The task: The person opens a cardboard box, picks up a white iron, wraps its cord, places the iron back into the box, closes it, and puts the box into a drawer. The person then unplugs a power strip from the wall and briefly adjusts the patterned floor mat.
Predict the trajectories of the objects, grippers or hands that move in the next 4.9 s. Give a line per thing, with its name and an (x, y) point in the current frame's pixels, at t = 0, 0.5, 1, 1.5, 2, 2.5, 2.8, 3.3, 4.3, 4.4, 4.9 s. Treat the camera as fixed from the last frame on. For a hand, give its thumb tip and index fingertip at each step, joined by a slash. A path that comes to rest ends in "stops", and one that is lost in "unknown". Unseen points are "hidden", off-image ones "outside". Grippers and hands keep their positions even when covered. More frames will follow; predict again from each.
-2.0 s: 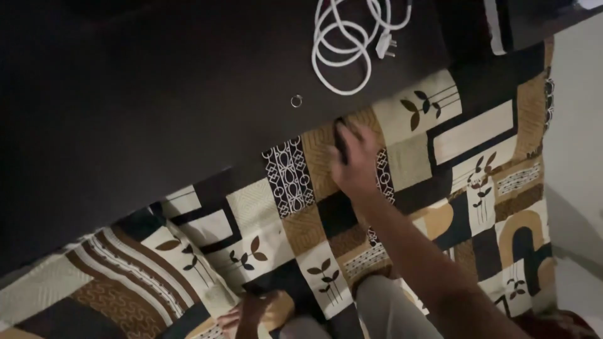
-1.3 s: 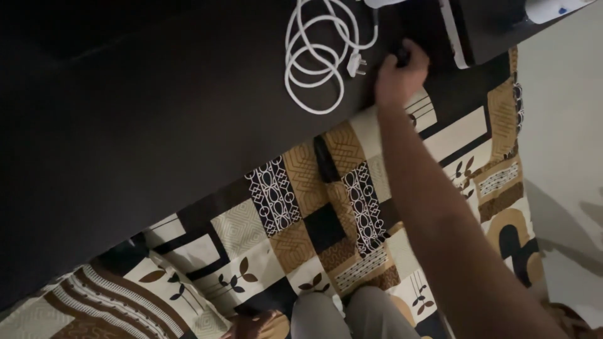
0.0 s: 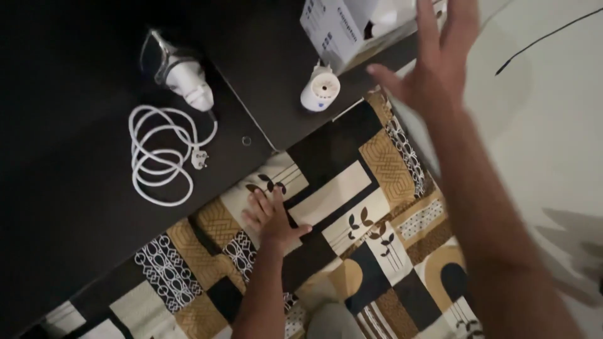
white cardboard box: (363, 26) (370, 137) (377, 243) outside outside outside outside outside outside outside outside
white iron with cord: (177, 70) (177, 70) (177, 70) (177, 70) (177, 70) (177, 70) (177, 70) (177, 70) (194, 101) (206, 128) (306, 235)
left hand: (310, 232)/(273, 189) (310, 231)/(274, 187) (312, 283)/(277, 225) outside outside outside outside outside outside outside outside

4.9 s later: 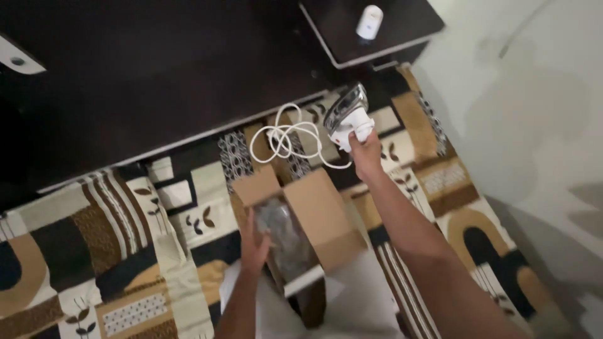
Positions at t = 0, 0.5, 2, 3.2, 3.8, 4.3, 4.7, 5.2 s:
white cardboard box: (292, 235) (301, 253) (281, 224) (272, 244) stops
white iron with cord: (349, 118) (391, 173) (489, 196) outside outside outside (301, 285) (293, 274)
left hand: (267, 234)/(252, 212) (334, 260)/(329, 247) (306, 275)/(301, 261) (260, 276)/(258, 259) (219, 300)/(226, 284) (224, 266)/(228, 258) (285, 224)/(286, 226) (279, 233)/(285, 230)
right hand: (351, 134)/(356, 125) (384, 184)/(392, 175) (479, 158)/(493, 152) (341, 319)/(336, 267) (364, 242)/(355, 234) (390, 237)/(386, 235) (366, 288)/(362, 283) (360, 276)/(358, 273)

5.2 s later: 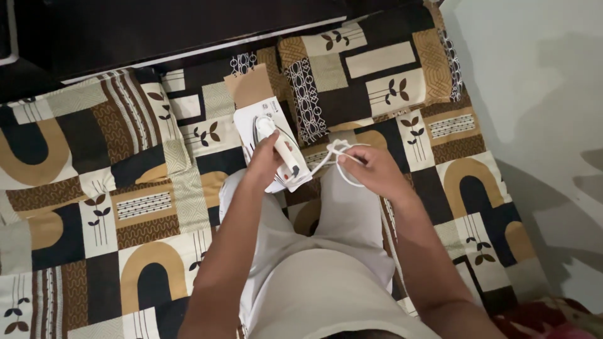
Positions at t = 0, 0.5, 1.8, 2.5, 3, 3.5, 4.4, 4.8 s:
white iron with cord: (280, 153) (288, 143) stops
left hand: (275, 134)/(282, 135) (327, 157)/(326, 140) (322, 156)/(329, 143) (277, 132)/(277, 113) (320, 155)/(319, 140) (312, 188)/(302, 187) (309, 166)/(304, 169) (311, 139)/(315, 135)
right hand: (341, 160)/(341, 163) (326, 137)/(326, 129) (346, 147)/(346, 139) (357, 184)/(354, 184) (445, 118)/(427, 111) (405, 127)/(382, 129) (440, 131)/(422, 136) (375, 147)/(376, 137)

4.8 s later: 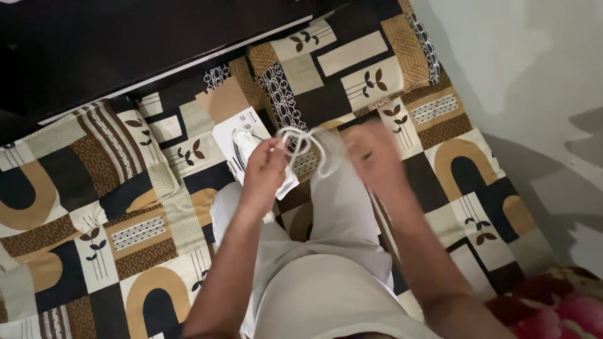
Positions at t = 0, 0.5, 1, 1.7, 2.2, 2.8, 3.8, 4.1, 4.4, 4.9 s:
left hand: (284, 148)/(289, 143) (286, 129)/(265, 113) (309, 154)/(312, 150) (249, 145)/(253, 141) (275, 138)/(276, 126) (332, 139)/(331, 130) (344, 172)/(344, 138) (329, 150)/(331, 141) (288, 126)/(291, 111) (326, 156)/(341, 130)
right hand: (347, 148)/(346, 138) (313, 141)/(304, 126) (321, 154)/(322, 119) (324, 136)/(318, 125) (371, 106)/(373, 101) (382, 74)/(383, 71) (355, 139)/(351, 135) (359, 122)/(361, 112) (389, 133)/(391, 131) (423, 118)/(409, 117)

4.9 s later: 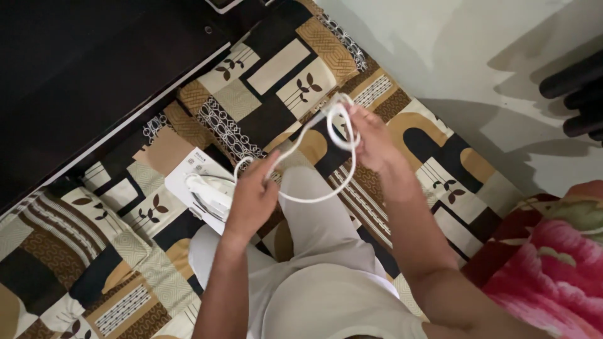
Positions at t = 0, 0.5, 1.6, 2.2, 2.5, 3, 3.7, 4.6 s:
left hand: (270, 179)/(276, 150) (246, 141)/(252, 125) (251, 169)/(237, 178) (209, 161)/(231, 142) (248, 164)/(254, 140) (259, 176)/(262, 169) (277, 172)/(281, 157) (263, 175)/(247, 147)
right hand: (351, 114)/(339, 116) (357, 123)/(359, 100) (305, 155)/(299, 147) (288, 181)/(281, 164) (275, 188)/(272, 202) (291, 176)/(295, 182) (302, 151)/(290, 173) (323, 115)/(314, 120)

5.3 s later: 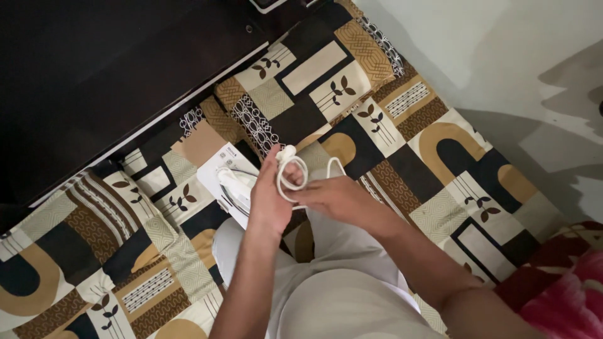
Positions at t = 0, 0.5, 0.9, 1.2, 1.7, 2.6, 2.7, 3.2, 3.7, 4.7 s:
left hand: (273, 161)/(279, 148) (296, 168)/(272, 151) (270, 169)/(249, 159) (256, 167)/(237, 143) (296, 175)/(273, 153) (277, 175)/(254, 162) (262, 175)/(258, 164) (202, 189)/(161, 174) (235, 190)/(226, 180) (254, 232)/(233, 225)
right hand: (306, 204)/(291, 193) (326, 153)/(333, 153) (304, 192)/(293, 166) (328, 165)/(327, 167) (306, 163)/(297, 146) (285, 178)/(288, 168) (276, 190)/(267, 171) (314, 195)/(313, 198) (252, 203)/(239, 190) (276, 237)/(272, 232)

